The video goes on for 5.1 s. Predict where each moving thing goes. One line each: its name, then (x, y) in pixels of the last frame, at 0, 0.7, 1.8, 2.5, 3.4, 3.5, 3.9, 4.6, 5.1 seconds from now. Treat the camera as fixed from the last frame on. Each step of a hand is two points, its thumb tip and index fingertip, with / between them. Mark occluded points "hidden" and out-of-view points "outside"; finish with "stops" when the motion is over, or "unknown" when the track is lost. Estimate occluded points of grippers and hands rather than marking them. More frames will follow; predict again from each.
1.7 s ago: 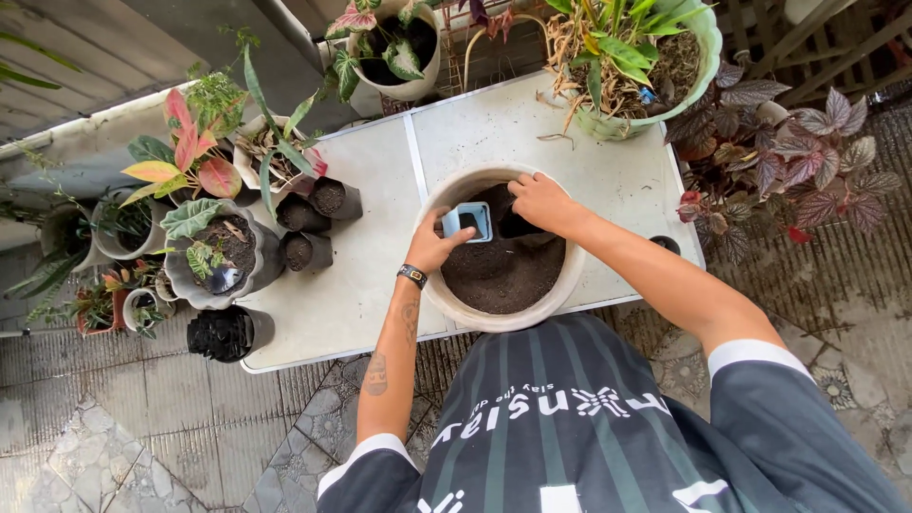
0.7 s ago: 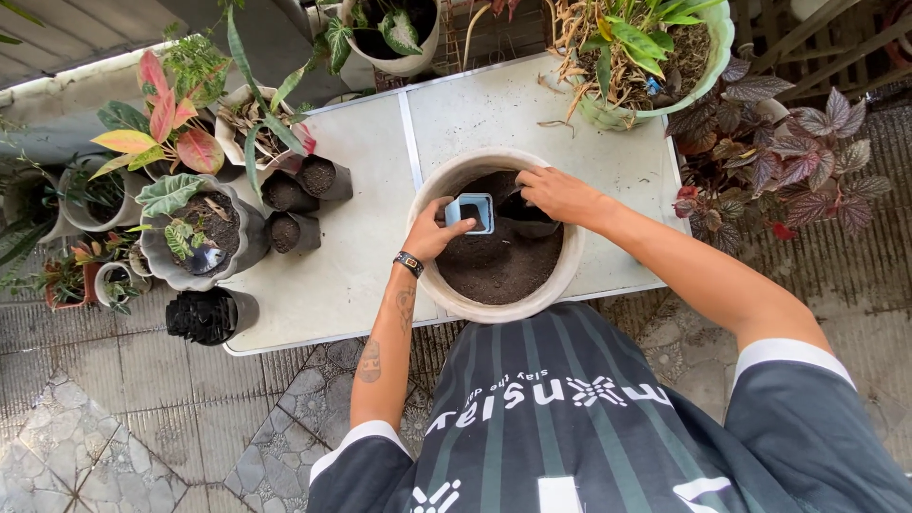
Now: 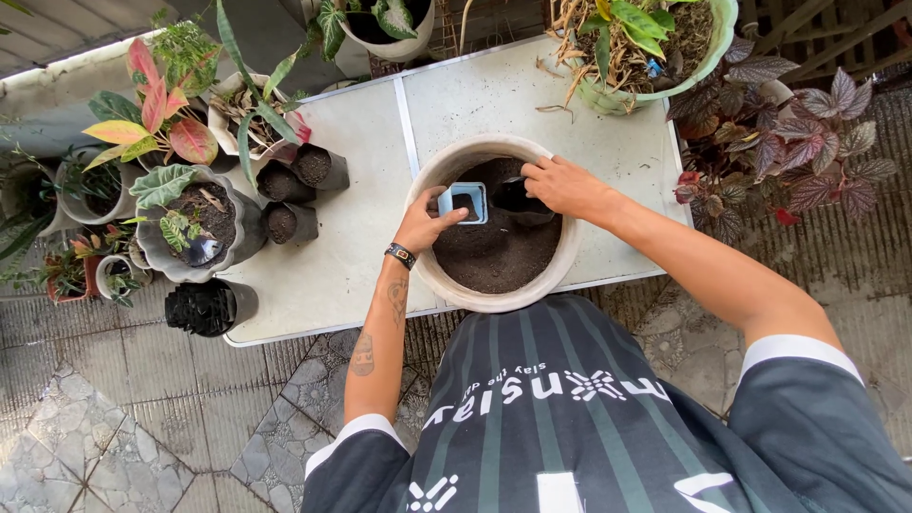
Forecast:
small light blue square plastic pot: (463, 204) (460, 194) (465, 191) (472, 171) (520, 174) (523, 176) (501, 167) (456, 200) (456, 200)
left hand: (465, 210)/(442, 187) (460, 205)/(439, 181) (463, 201)/(446, 180) (484, 194)/(447, 147) (518, 208)/(509, 152) (515, 209)/(514, 155) (514, 198)/(479, 147) (508, 199)/(494, 208) (508, 194)/(502, 190)
right hand: (527, 196)/(536, 188) (520, 199)/(533, 195) (525, 189)/(533, 192) (549, 194)/(533, 180) (546, 185)/(536, 172) (544, 186)/(535, 172) (550, 185)/(533, 174) (554, 195)/(540, 182) (547, 197)/(543, 187)

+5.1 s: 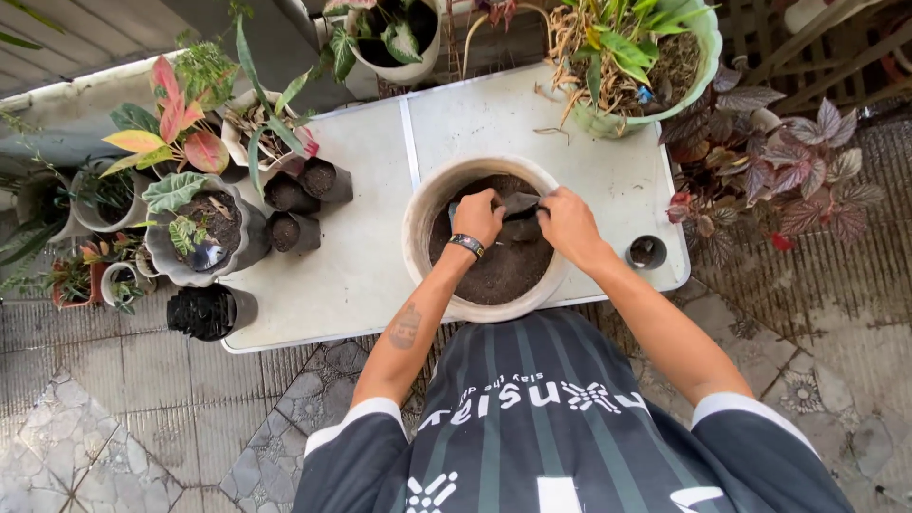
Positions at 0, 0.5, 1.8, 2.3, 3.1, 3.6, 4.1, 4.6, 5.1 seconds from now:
small light blue square plastic pot: (455, 212) (455, 212) (455, 212) (455, 212) (455, 212) (455, 212) (455, 212) (473, 220) (485, 251)
left hand: (505, 210)/(499, 206) (491, 206)/(492, 197) (506, 211)/(502, 209) (509, 205)/(509, 193) (500, 198)/(491, 171) (509, 203)/(487, 182) (508, 201)/(503, 178) (479, 216)/(468, 225) (486, 258)/(481, 234)

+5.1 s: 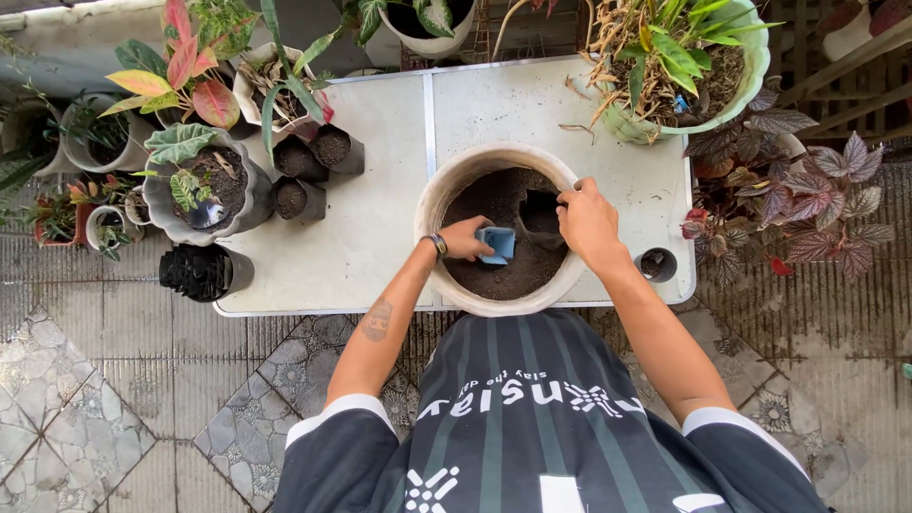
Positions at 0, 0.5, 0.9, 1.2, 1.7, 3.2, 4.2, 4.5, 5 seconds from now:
small light blue square plastic pot: (496, 245) (508, 192) (494, 208) (485, 219) (470, 200) (540, 183) hidden hidden (474, 212)
left hand: (496, 252)/(492, 226) (497, 191)/(517, 171) (480, 210)/(508, 188) (492, 236)/(475, 200) (458, 203)/(460, 179) (540, 212)/(525, 146) (540, 204)/(509, 221) (531, 201)/(525, 205) (533, 191)/(525, 190)

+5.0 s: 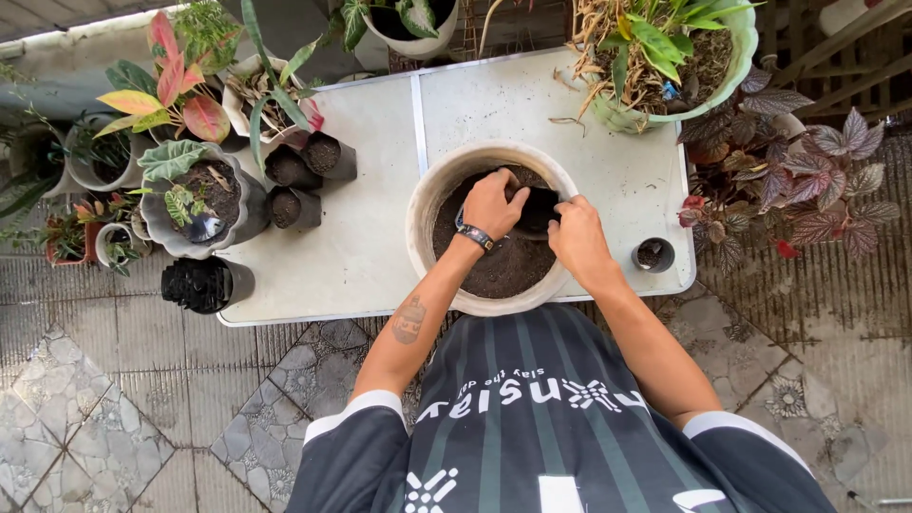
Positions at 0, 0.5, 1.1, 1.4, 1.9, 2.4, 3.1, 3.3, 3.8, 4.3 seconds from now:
left hand: (526, 189)/(517, 188) (519, 193)/(509, 171) (519, 193)/(509, 176) (516, 196)/(515, 185) (513, 196)/(515, 185) (527, 192)/(527, 189) (529, 184)/(532, 185) (530, 182)/(534, 187) (535, 174)/(523, 198) (533, 182)/(528, 191)
right hand: (554, 224)/(557, 210) (565, 212)/(562, 203) (554, 201)/(545, 195) (554, 196)/(549, 197) (554, 195)/(553, 201) (534, 196)/(539, 191) (540, 200)/(537, 188) (545, 197)/(541, 191) (544, 195)/(554, 202) (545, 201)/(546, 201)

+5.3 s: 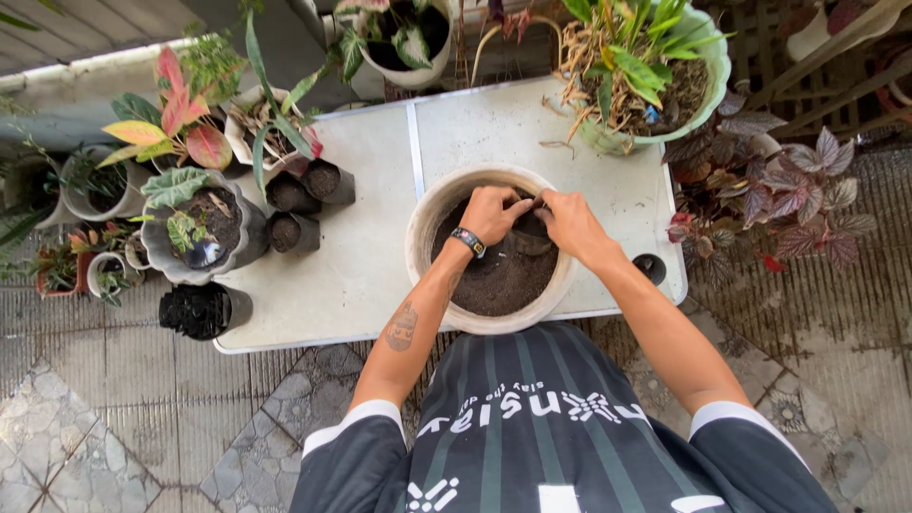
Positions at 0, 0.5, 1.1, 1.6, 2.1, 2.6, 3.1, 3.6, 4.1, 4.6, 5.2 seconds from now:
small light blue square plastic pot: (462, 230) (462, 230) hidden hidden hidden (482, 240) (483, 248) (484, 232) (470, 245) (463, 217) (495, 187)
black plastic seedling bag: (530, 231) (533, 233) (534, 233) (529, 221) (529, 217) (518, 218) stops
left hand: (530, 201)/(521, 210) (525, 204)/(519, 203) (530, 199)/(518, 211) (523, 198)/(497, 175) (512, 202)/(508, 199) (477, 201)/(468, 194) (490, 262)/(469, 223) (473, 248)/(480, 210) (473, 248)/(458, 225) (458, 228)/(450, 197) (509, 215)/(474, 157)
right hand: (540, 214)/(538, 210) (535, 222)/(531, 208) (540, 212)/(540, 207) (538, 208)/(554, 189) (554, 206)/(553, 193) (548, 217)/(537, 206) (540, 237)/(538, 201) (543, 229)/(540, 199) (536, 225)/(532, 208) (546, 232)/(534, 202) (536, 225)/(532, 193)

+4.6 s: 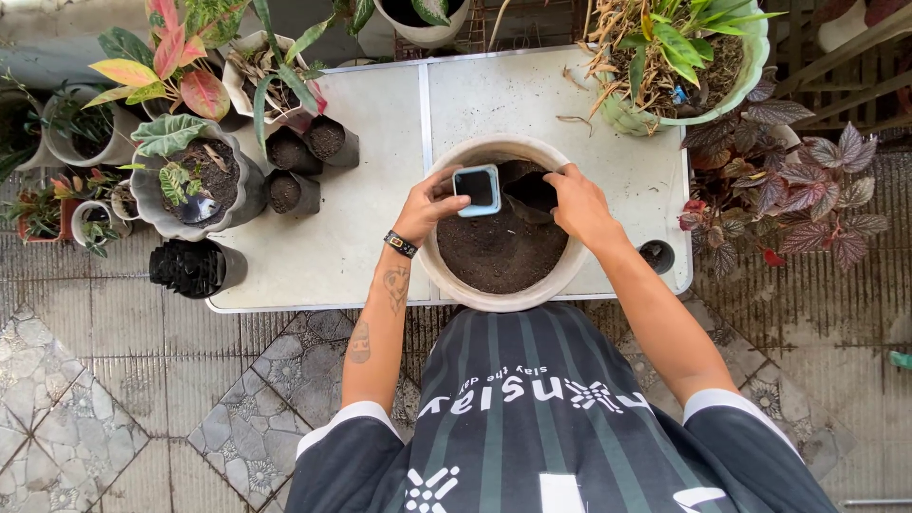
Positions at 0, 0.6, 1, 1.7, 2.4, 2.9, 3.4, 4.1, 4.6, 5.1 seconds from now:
small light blue square plastic pot: (476, 190) (513, 159) (520, 160) (529, 163) (477, 218) hidden hidden (467, 203) stops
left hand: (469, 200)/(462, 167) (525, 190)/(493, 125) (526, 192)/(504, 126) (519, 193)/(524, 131) (466, 216)/(450, 208) (522, 190)/(509, 191) (522, 188)/(512, 189) (521, 185)/(519, 175) (515, 191)/(517, 163) (520, 187)/(522, 164)
right hand: (558, 211)/(549, 179) (550, 203)/(548, 169) (548, 204)/(547, 169) (550, 199)/(548, 176) (557, 193)/(544, 174) (569, 193)/(569, 170) (568, 190)/(571, 171) (569, 203)/(580, 209) stops

